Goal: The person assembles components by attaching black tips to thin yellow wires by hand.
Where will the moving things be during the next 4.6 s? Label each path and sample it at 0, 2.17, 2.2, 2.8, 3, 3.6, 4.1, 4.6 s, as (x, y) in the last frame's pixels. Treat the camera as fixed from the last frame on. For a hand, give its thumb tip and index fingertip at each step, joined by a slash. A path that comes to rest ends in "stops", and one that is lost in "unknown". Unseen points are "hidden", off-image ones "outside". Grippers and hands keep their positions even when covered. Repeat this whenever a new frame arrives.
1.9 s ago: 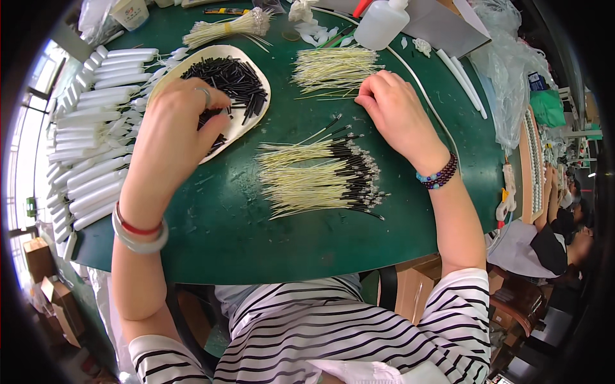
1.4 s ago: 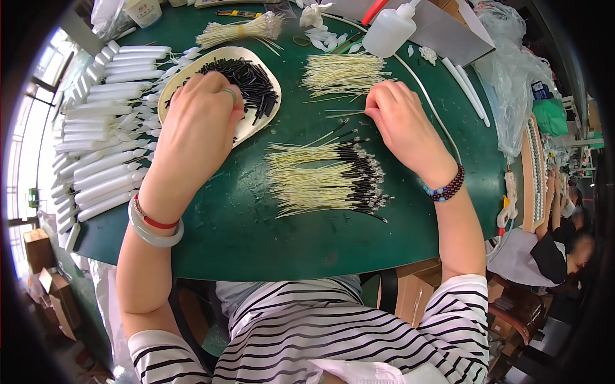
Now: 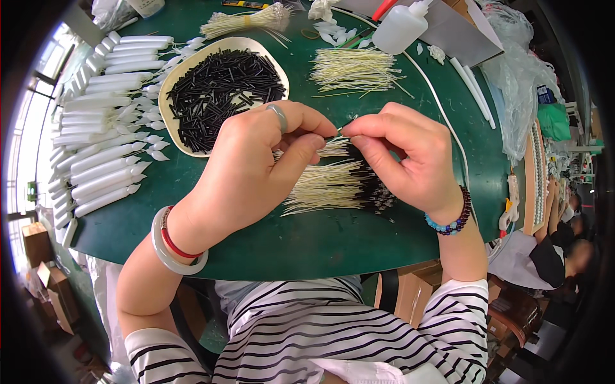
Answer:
cream tray of black tips: (224, 97) (224, 97) (224, 97) (234, 81) (246, 81) stops
thin yellow wire: hidden hidden hidden (344, 107) (344, 99) (338, 111) (348, 124) (339, 131)
left hand: (309, 139)/(321, 133) (296, 153)/(299, 141) (285, 148)/(287, 133) (250, 138)/(246, 127) (243, 127)/(246, 108) (255, 110)/(257, 103) (305, 153)/(310, 143) (306, 145)/(318, 135)
right hand: (359, 139)/(352, 133) (380, 99)/(389, 93) (380, 99)/(388, 94) (373, 112)/(379, 106) (378, 108)/(373, 95) (378, 112)/(378, 109) (380, 121)/(380, 114) (357, 139)/(352, 130)

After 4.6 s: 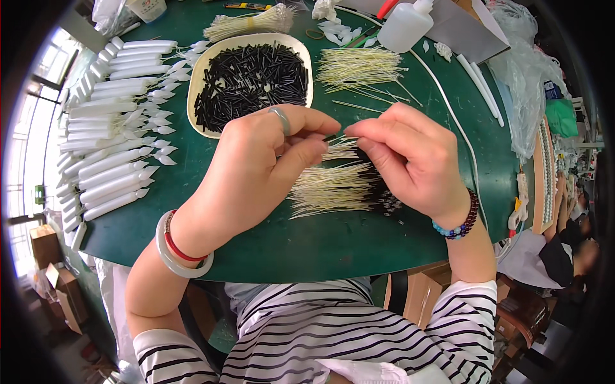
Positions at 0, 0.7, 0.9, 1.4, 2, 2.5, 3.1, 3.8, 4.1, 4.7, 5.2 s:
thin yellow wire: (347, 133) (339, 143) (338, 143) (341, 139) hidden hidden hidden hidden hidden hidden hidden
thin yellow wire: (360, 108) (360, 108) (360, 108) (360, 108) (357, 105) (359, 111) (353, 128) (348, 131) (339, 144) (334, 139) (339, 134)
small black tip: (332, 137) (352, 139) (356, 140) (369, 142) hidden hidden hidden hidden hidden hidden hidden
small black tip: hidden hidden hidden hidden hidden hidden (330, 131) (334, 134) (341, 134) (354, 133) (365, 132)
left hand: (313, 148)/(326, 138) (313, 147)/(327, 137) (315, 147)/(326, 135) (284, 137)/(296, 128) (253, 119)/(263, 104) (254, 107)/(256, 100) (307, 136)/(323, 127) (312, 142)/(327, 132) (315, 142)/(332, 130) (309, 138)/(326, 126) (295, 135)/(304, 117)
right hand: (365, 141)/(360, 132) (346, 162)/(343, 142) (357, 153)/(361, 139) (379, 142)/(386, 142) (383, 107)/(387, 100) (371, 113)/(369, 107) (367, 133)/(360, 124) (361, 139)/(356, 129) (346, 157)/(345, 141) (348, 156)/(349, 143) (379, 136)/(383, 133)

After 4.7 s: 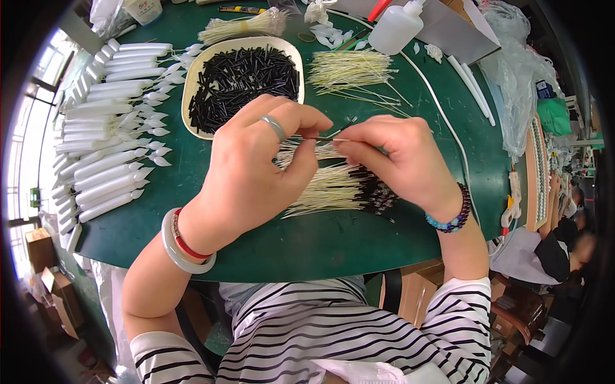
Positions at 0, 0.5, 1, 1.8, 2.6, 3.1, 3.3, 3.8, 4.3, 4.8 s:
thin yellow wire: hidden hidden hidden (353, 88) (365, 95) (379, 89) (346, 130) (340, 133) (340, 140) (321, 151)
small black tip: hidden hidden hidden hidden hidden (293, 115) (323, 133) (330, 141) (331, 143) (334, 150)
left hand: (301, 138)/(317, 127) (287, 136)/(296, 118) (306, 147)/(307, 145) (254, 112)/(250, 108) (269, 108)/(275, 99) (278, 120)/(287, 109) (301, 137)/(312, 128) (309, 150)/(320, 140) (310, 154)/(325, 140) (314, 150)/(327, 134)
right hand: (339, 156)/(340, 144) (369, 136)/(373, 133) (343, 154)/(351, 145) (374, 87)/(379, 83) (385, 100)/(392, 96) (386, 97)/(384, 89) (363, 131)/(354, 124) (357, 139)/(350, 136) (353, 145)/(350, 136) (342, 156)/(344, 143)

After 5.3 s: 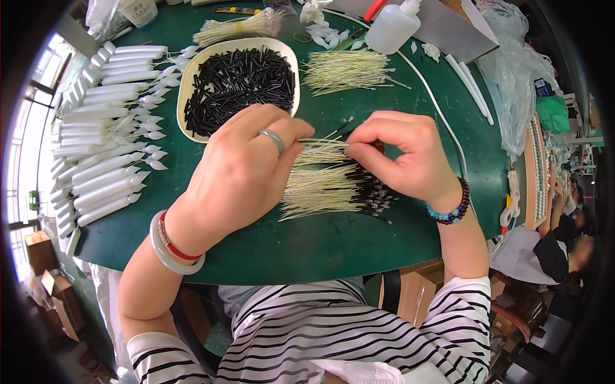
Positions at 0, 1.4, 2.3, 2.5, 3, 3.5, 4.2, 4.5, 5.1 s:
thin yellow wire: hidden (328, 105) (336, 132) (336, 133) (326, 141) (329, 142) hidden hidden hidden
thin yellow wire: hidden hidden hidden hidden hidden hidden (346, 92) (355, 94) (345, 120)
left hand: (298, 149)/(300, 139) (276, 116)/(282, 111) (297, 144)/(313, 136) (297, 145)/(313, 137) (297, 149)/(307, 134) (282, 144)/(291, 134) (244, 114)/(244, 106) (242, 112)/(243, 103) (287, 129)/(310, 122)
right hand: (354, 147)/(356, 144) (369, 108)/(360, 99) (353, 137)/(345, 133) (354, 137)/(346, 134) (343, 151)/(350, 141) (361, 145)/(365, 140) (366, 87)/(373, 85) (372, 86)/(370, 75) (357, 129)/(347, 120)

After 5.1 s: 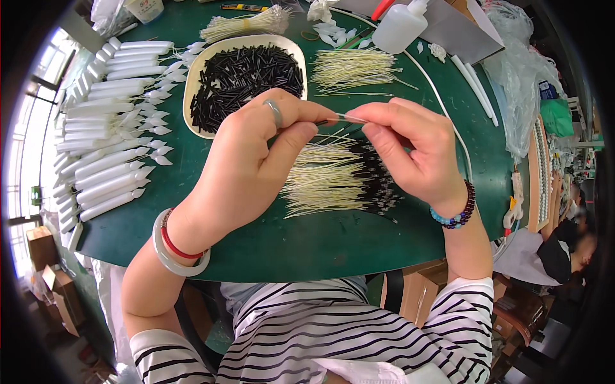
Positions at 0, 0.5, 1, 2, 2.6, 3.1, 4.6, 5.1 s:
thin yellow wire: (354, 119) (349, 125) (337, 133) (331, 139) hidden hidden hidden hidden
thin yellow wire: (364, 94) (364, 94) (364, 94) (364, 94) (344, 103) (354, 115) (340, 146) (338, 141)
left hand: (296, 126)/(318, 120) (298, 131)/(321, 126) (298, 133)/(321, 122) (297, 140)/(304, 125) (273, 121)/(277, 109) (252, 100)/(253, 97) (310, 144)/(329, 121) (301, 145)/(318, 127)
right hand: (365, 128)/(355, 118) (362, 132)/(355, 124) (359, 142)/(358, 134) (357, 150)/(366, 144) (367, 103)/(371, 96) (364, 117)/(360, 111) (324, 161)/(331, 141) (374, 148)/(380, 143)

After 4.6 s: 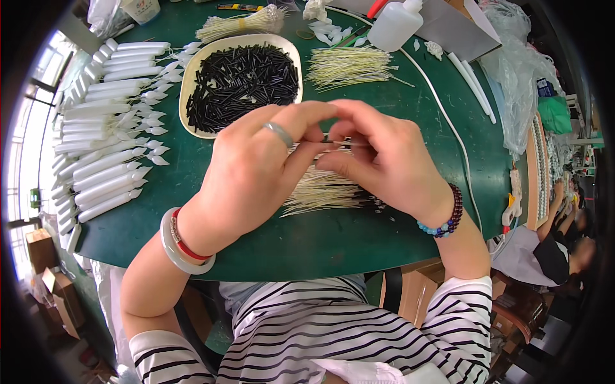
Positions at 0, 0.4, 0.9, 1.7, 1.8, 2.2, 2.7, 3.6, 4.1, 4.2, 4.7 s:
thin yellow wire: hidden hidden hidden (341, 126) (342, 128) (340, 128) (339, 127) (325, 144) (322, 137) stops
left hand: (306, 142)/(324, 119) (297, 143)/(314, 124) (303, 153)/(314, 145) (290, 137)/(306, 119) (294, 143)/(312, 127) (296, 146)/(316, 133) (297, 147)/(316, 137) (306, 146)/(323, 121) (281, 134)/(295, 119) stops
right hand: (321, 158)/(327, 139) (371, 145)/(377, 141) (396, 82)/(397, 68) (367, 129)/(356, 121) (369, 128)/(352, 121) (367, 132)/(351, 123) (363, 135)/(350, 126) (339, 153)/(344, 145) (357, 140)/(365, 135) (354, 141)/(364, 131) (345, 148)/(354, 132)

